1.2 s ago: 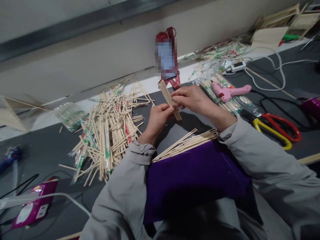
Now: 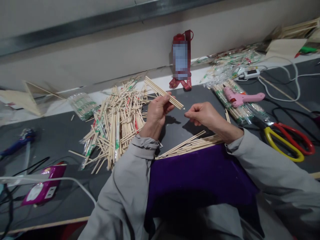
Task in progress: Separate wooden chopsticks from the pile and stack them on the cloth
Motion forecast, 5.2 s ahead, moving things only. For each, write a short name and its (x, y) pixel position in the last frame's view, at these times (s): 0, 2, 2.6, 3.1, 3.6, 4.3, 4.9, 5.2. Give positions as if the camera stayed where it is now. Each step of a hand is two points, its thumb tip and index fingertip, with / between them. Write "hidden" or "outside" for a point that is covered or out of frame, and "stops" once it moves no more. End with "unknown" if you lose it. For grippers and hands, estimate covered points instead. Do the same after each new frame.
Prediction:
bundle of wooden chopsticks: (165, 93) (129, 72) (132, 73) (130, 72) (152, 81) (167, 89) (165, 92) (166, 94)
left hand: (170, 93)/(169, 95) (141, 75)/(141, 74) (144, 77)/(145, 78) (144, 77)/(144, 79) (162, 86)/(162, 90) (175, 96)/(174, 98) (174, 99)/(174, 100) (173, 99)/(173, 101)
right hand: (186, 114)/(190, 117) (162, 100)/(162, 101) (159, 98)/(159, 98) unknown

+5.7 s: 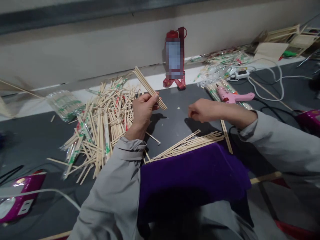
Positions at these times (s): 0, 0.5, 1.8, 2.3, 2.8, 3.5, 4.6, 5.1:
bundle of wooden chopsticks: (150, 89) (148, 87) (143, 86) (141, 86) (142, 86) (154, 90) (157, 93) (158, 93)
left hand: (160, 95)/(160, 99) (158, 93)/(158, 98) (152, 91)/(153, 97) (151, 90)/(152, 95) (152, 91)/(152, 97) (162, 97)/(163, 98) (166, 98)/(165, 101) (165, 99)/(165, 101)
right hand: (194, 120)/(190, 122) (199, 105)/(197, 103) (150, 126)/(146, 125) (165, 117)/(165, 118) unknown

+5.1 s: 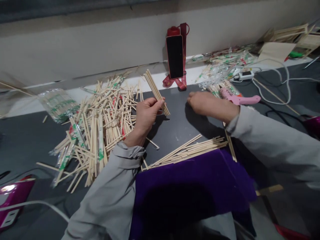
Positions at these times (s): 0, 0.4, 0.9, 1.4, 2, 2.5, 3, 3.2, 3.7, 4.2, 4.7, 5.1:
bundle of wooden chopsticks: (158, 93) (159, 95) (159, 95) (154, 91) (163, 98) (177, 105) (177, 107) (179, 109) (178, 108) (170, 103) (168, 105) (170, 103)
left hand: (165, 100)/(165, 103) (166, 101)/(166, 103) (167, 102)/(167, 103) (162, 99)/(163, 102) (170, 104)/(169, 110) (183, 115)/(181, 118) (179, 115)/(181, 116) (181, 116)/(183, 116) (181, 115)/(182, 117) (178, 106)/(175, 112) (175, 107)/(173, 110) (179, 107)/(176, 113)
right hand: (195, 105)/(192, 107) (199, 111)/(196, 111) (192, 146)/(194, 148) (188, 141)/(188, 142) (166, 156)/(166, 157) (179, 109)/(178, 108) (177, 108)/(178, 110) (180, 112)/(179, 113) (180, 110)/(179, 112) (181, 107)/(178, 108) (175, 122)/(175, 129) (173, 124)/(174, 128)

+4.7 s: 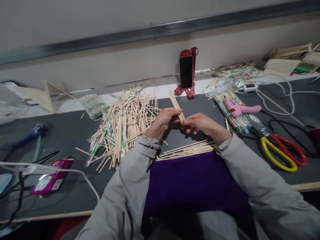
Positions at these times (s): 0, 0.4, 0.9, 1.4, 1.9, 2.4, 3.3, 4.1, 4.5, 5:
bundle of wooden chopsticks: (178, 109) (180, 107) (178, 110) (176, 108) (174, 107) (180, 97) (188, 111) (182, 115) stops
left hand: (183, 111)/(181, 113) (186, 111)/(184, 115) (178, 95)/(180, 95) (174, 92)/(176, 93) (170, 91)/(172, 92) (182, 99)/(185, 99) (191, 112)/(194, 112) (188, 104)/(190, 104) (186, 104)/(187, 105) (185, 106)/(187, 106)
right hand: (182, 123)/(182, 128) (181, 124)/(182, 128) (177, 129)/(178, 133) (178, 126)/(180, 131) (181, 124)/(180, 127) (187, 119)/(184, 118) (191, 110)/(190, 108) (193, 105)/(191, 104) (186, 117)/(187, 115) (182, 122)/(181, 125)

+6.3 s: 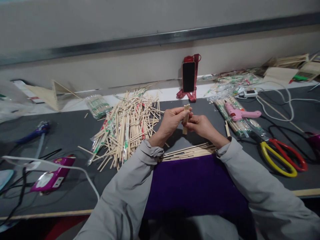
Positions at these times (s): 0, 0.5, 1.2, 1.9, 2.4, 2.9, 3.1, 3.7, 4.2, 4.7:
bundle of wooden chopsticks: (186, 119) (185, 119) (155, 74) (140, 80) (143, 81) (149, 83) (149, 83) (168, 94) (184, 113) (189, 114)
single wooden chopstick: (167, 145) (167, 145) (167, 145) hidden hidden hidden hidden (188, 124) (194, 113) (193, 116)
left hand: (190, 111)/(192, 110) (189, 116)/(190, 120) (154, 69)/(159, 72) (141, 75)/(145, 76) (144, 77)/(148, 78) (150, 79)/(153, 80) (150, 79)/(154, 80) (170, 88)/(171, 90) (189, 106)/(188, 109) (195, 109)/(193, 113)
right hand: (185, 125)/(185, 128) (184, 124)/(185, 128) (173, 144)/(172, 145) (157, 122)/(158, 124) unknown

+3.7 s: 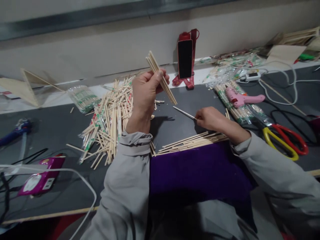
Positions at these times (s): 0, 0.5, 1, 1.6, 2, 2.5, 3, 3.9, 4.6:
bundle of wooden chopsticks: (162, 79) (181, 101) (187, 102) (180, 97) (166, 83) (176, 88) (177, 93) (181, 96) (187, 112)
single wooden chopstick: (186, 114) (193, 101) (191, 104) (195, 98) (190, 115) (187, 136) (189, 136) (189, 136) (191, 120)
left hand: (163, 70)/(165, 73) (187, 92)/(185, 96) (194, 95)/(192, 100) (184, 89)/(183, 92) (169, 74)/(169, 77) (179, 79)/(178, 82) (180, 84)/(180, 86) (186, 88)/(185, 90) (195, 108)/(192, 115)
right hand: (199, 121)/(196, 121) (194, 113)/(193, 115) (191, 114)/(189, 118) (195, 111)/(194, 113) (203, 122)/(202, 124) (194, 125)/(194, 126) (199, 115)/(197, 117) (195, 120)/(196, 122) (199, 118)/(198, 118)

